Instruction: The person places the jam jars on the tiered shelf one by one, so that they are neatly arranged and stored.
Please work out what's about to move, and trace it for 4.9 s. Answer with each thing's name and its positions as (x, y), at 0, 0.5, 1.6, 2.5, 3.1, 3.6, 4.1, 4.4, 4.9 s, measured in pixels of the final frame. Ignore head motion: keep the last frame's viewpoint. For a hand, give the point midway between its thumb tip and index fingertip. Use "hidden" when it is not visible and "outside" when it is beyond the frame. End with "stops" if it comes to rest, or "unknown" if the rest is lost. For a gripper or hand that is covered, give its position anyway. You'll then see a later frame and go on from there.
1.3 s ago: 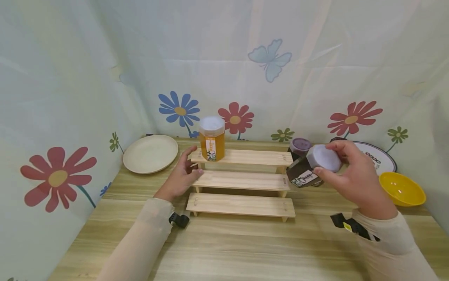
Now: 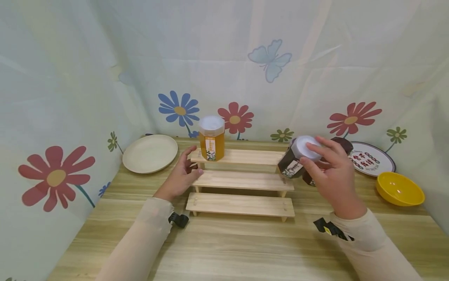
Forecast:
dark jam jar with white lid: (299, 158) (298, 157) (293, 150) (290, 147) (288, 146) (285, 144) (280, 143) (278, 142) (277, 142)
right hand: (298, 152) (297, 150) (290, 137) (286, 140) (284, 139) (283, 138) (280, 137) stops

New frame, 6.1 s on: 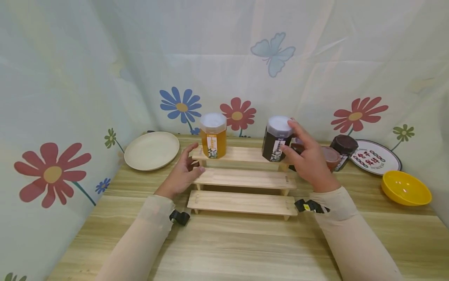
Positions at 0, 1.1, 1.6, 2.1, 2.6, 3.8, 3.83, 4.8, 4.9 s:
red jam jar: (328, 160) (328, 160) (322, 166) (322, 170) (320, 169) (297, 170) (297, 170) (281, 168) (280, 168)
right hand: (280, 133) (315, 146) (315, 156) (313, 159) (312, 157) (293, 162) (293, 162) (276, 161) (275, 160)

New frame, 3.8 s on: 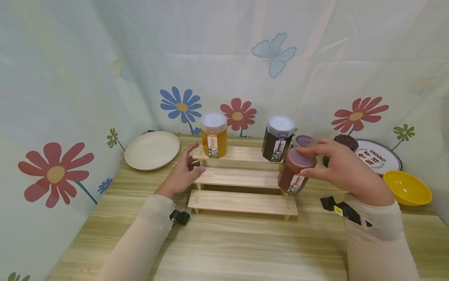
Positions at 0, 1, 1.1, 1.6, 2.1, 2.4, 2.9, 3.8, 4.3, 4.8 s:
red jam jar: (296, 171) (280, 169) (279, 169) (272, 169) (264, 167) (260, 167) (257, 165) (250, 165) (245, 165) (245, 165)
right hand: (293, 163) (276, 161) (275, 161) (268, 160) (259, 158) (256, 156) (255, 160) (248, 158) stops

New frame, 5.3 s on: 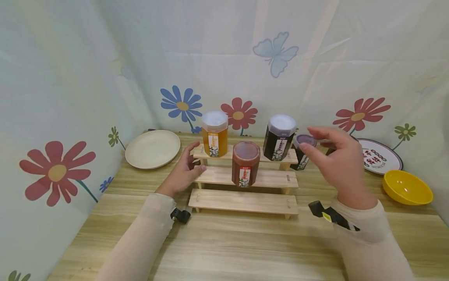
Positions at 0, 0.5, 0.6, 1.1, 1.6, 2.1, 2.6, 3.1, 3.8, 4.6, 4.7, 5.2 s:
dark jam jar with purple lid: (303, 152) (303, 152) (303, 152) (303, 152) (304, 155) (305, 158) (306, 160) (316, 162) (310, 183) (285, 195) (283, 194) (277, 193)
right hand: (297, 136) (297, 140) (296, 142) (297, 145) (297, 148) (297, 150) (297, 148) (307, 149) (302, 174) (282, 190) (281, 190) (274, 188)

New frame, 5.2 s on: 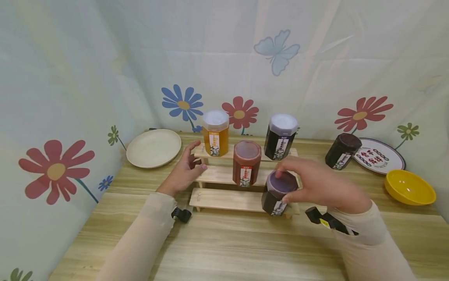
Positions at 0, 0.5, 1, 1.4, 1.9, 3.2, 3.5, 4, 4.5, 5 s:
dark jam jar with purple lid: (279, 194) (277, 193) (268, 193) (263, 192) (258, 194) (250, 195) (247, 195) (242, 194) (242, 194) (235, 194)
right hand: (275, 188) (277, 186) (268, 187) (262, 188) (257, 189) (250, 191) (247, 190) (241, 190) (241, 193) (234, 194)

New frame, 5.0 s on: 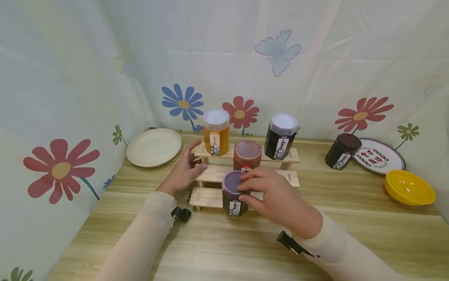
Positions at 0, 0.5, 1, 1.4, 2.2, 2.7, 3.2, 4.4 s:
dark jam jar with purple lid: (236, 194) (230, 190) (230, 191) (226, 189) (215, 188) stops
right hand: (234, 194) (228, 189) (229, 196) (227, 197) (220, 201) (217, 203) (230, 196) (329, 131)

